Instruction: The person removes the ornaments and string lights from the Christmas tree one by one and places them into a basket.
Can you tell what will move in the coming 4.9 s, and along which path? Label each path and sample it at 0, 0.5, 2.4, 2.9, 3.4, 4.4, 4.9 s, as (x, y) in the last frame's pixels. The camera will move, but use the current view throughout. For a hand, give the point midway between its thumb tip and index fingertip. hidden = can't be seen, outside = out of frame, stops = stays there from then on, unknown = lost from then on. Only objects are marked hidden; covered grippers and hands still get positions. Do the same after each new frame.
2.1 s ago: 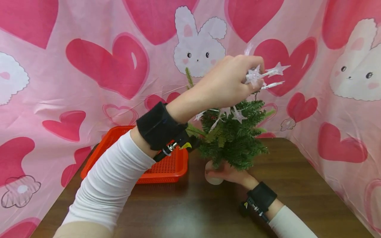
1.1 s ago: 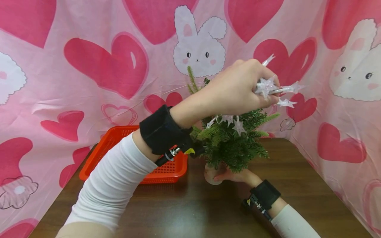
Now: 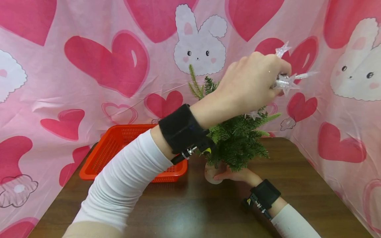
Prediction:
clear star string lights: (283, 82) (287, 97) hidden (230, 78) (224, 75) (194, 84) (194, 83)
left hand: (285, 89) (289, 99) unknown

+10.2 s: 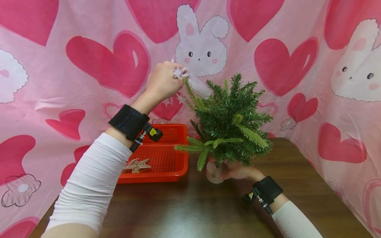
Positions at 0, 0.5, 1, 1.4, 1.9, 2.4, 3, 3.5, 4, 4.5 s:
clear star string lights: (182, 76) (167, 75) (152, 92) (147, 108) (148, 125) (148, 134) (146, 150) (144, 157) (143, 161) hidden
left hand: (184, 74) (170, 72) (151, 90) (147, 106) (149, 125) (151, 134) (152, 149) (147, 154) (141, 160) unknown

